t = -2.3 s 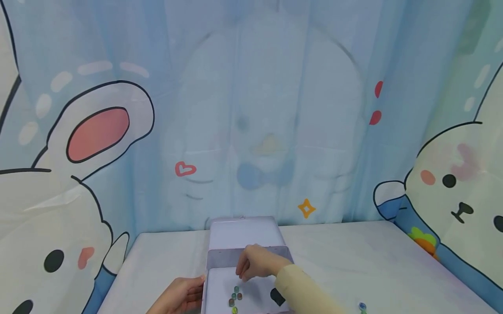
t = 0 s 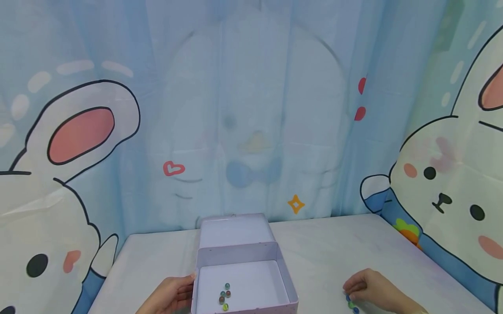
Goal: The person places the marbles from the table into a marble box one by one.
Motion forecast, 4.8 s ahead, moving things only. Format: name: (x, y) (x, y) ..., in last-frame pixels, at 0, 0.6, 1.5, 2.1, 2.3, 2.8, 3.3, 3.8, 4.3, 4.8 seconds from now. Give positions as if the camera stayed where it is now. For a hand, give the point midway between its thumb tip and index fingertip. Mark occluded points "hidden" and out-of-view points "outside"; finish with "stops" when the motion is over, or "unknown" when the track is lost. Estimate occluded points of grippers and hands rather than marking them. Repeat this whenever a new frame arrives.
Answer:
blue glass marble: (348, 297) (346, 289) (295, 255) (261, 265) (259, 270) (244, 276) (238, 284) (237, 287) (227, 298) (227, 298)
right hand: (357, 288) (355, 280) (307, 248) (274, 259) (271, 263) (258, 269) (252, 276) (251, 278) (250, 276) (252, 270)

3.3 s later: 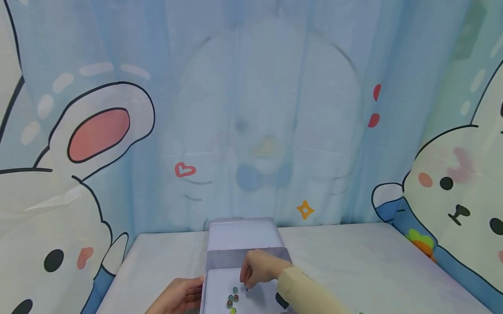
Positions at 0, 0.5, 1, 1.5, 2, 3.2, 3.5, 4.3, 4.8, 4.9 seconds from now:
blue glass marble: (247, 289) (245, 291) (235, 302) stops
green glass marble: outside outside outside outside outside outside outside (359, 310) (340, 286) (330, 281)
right hand: (260, 281) (258, 283) (258, 281) (260, 275) (303, 251) (370, 301) (369, 304) (368, 298) (351, 278) (341, 273)

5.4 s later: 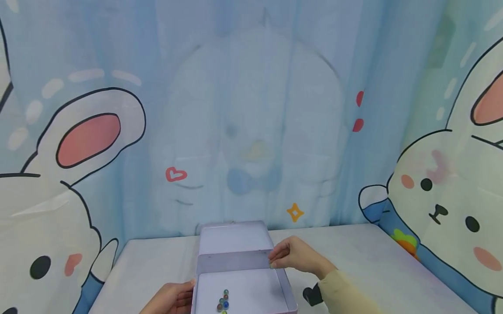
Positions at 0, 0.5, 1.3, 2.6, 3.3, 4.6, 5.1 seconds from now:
green glass marble: (272, 266) (242, 274) (233, 293) (229, 301) stops
right hand: (283, 259) (255, 268) (247, 285) (263, 258) (333, 255) unknown

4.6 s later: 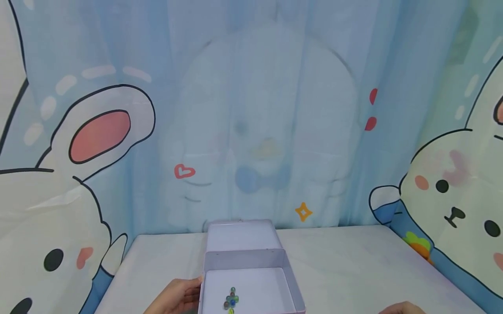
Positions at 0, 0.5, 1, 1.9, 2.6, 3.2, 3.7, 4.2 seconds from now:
green glass marble: hidden hidden hidden (264, 262) (244, 285) (241, 289) (236, 293) (236, 293)

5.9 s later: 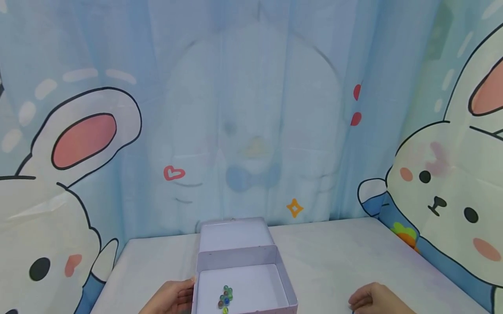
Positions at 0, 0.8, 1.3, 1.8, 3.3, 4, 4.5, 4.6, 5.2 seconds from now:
dark blue glass marble: (354, 311) (344, 288) (281, 260) (246, 276) (230, 301) stops
right hand: (364, 302) (351, 278) (293, 253) (258, 268) (248, 280) (287, 249) (352, 272) (359, 282) (370, 310)

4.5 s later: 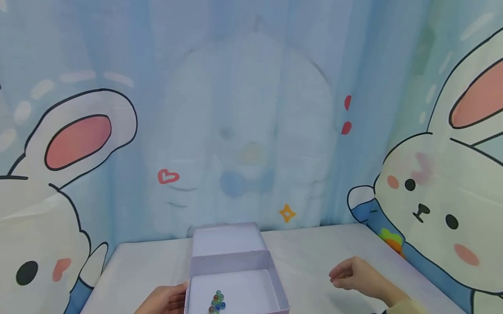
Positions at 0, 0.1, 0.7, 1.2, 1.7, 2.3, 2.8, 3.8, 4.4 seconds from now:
blue-green glass marble: hidden hidden hidden hidden (328, 283) (250, 264) (232, 280) (225, 301) (225, 301)
right hand: (342, 275) (349, 286) (359, 313) (358, 308) (336, 273) (262, 256) (245, 272) (243, 276) (299, 251)

